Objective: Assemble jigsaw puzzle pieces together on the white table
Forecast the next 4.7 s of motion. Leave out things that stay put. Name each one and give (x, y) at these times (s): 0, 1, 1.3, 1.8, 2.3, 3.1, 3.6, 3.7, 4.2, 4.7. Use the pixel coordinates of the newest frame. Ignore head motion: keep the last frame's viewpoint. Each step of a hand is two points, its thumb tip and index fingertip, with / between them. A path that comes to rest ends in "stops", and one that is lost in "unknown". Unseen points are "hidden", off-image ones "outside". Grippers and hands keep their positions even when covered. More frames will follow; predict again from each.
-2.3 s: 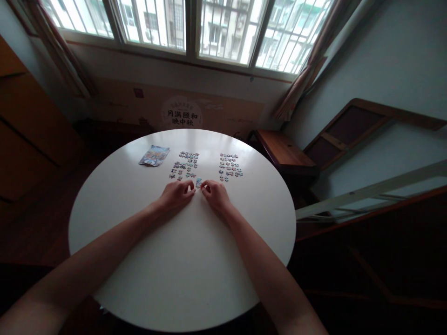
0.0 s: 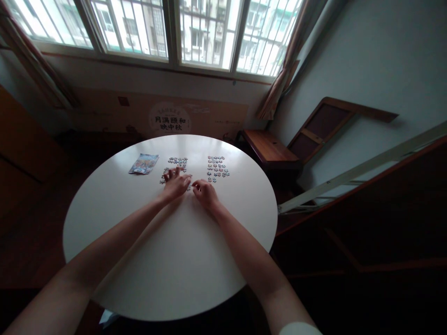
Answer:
left hand: (190, 179)/(190, 178) (182, 192)/(189, 193) (182, 192)/(188, 192) (181, 192)/(186, 191) (183, 193)/(186, 191) stops

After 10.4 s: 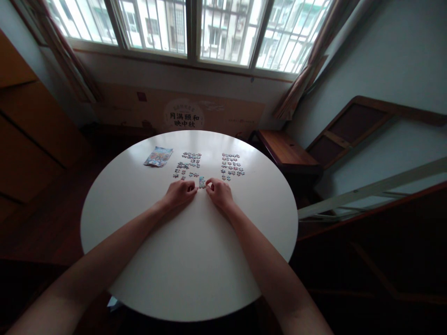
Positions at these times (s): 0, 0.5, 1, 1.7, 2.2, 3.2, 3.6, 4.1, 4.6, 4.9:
left hand: (197, 188)/(192, 193) (197, 188)/(192, 193) (197, 188)/(192, 193) (197, 188)/(192, 193) (197, 188)/(192, 193) (197, 188)/(192, 193) (197, 188)/(192, 193) (197, 187)/(192, 193) (178, 175)/(174, 171) (174, 177)/(171, 174)

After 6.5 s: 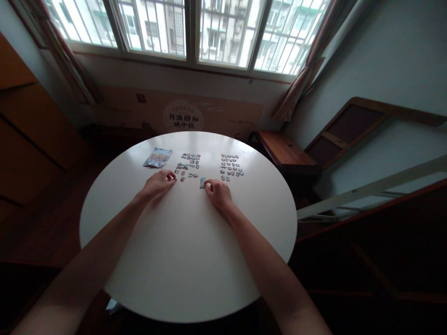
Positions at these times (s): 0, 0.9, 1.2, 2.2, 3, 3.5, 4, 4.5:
small jigsaw piece: (173, 179) (195, 181) (199, 185) (202, 189) stops
left hand: (175, 181)/(175, 179) (195, 182)/(195, 180) (199, 184)/(197, 184) (198, 193)/(202, 189) stops

